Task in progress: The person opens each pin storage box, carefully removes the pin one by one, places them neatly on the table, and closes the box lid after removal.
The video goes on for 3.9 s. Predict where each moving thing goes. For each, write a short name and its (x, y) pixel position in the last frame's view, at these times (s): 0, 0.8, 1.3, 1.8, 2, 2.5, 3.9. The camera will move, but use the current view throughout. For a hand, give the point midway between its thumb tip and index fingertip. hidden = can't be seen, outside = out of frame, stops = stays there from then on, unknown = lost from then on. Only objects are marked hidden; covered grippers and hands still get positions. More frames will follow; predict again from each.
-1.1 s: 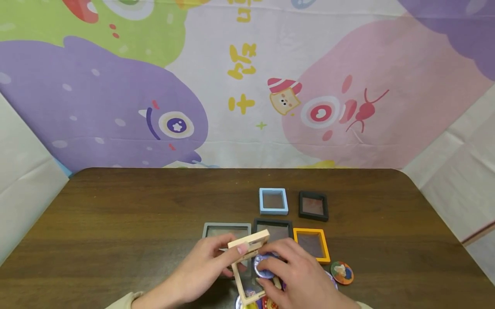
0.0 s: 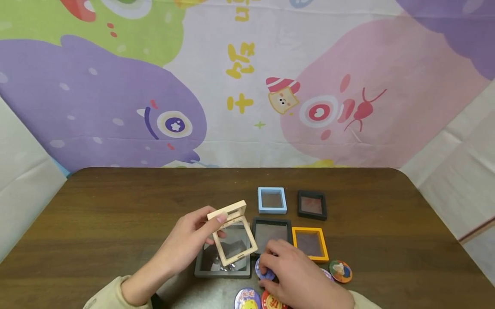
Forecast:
cream square pin storage box: (233, 235) (234, 238) (241, 252) (247, 251) (248, 250) (249, 250) (234, 215)
left hand: (226, 216) (228, 217) (234, 228) (240, 243) (242, 247) (242, 251) (229, 221)
right hand: (257, 273) (260, 270) (255, 247) (255, 251) (256, 256) (256, 256) (268, 284)

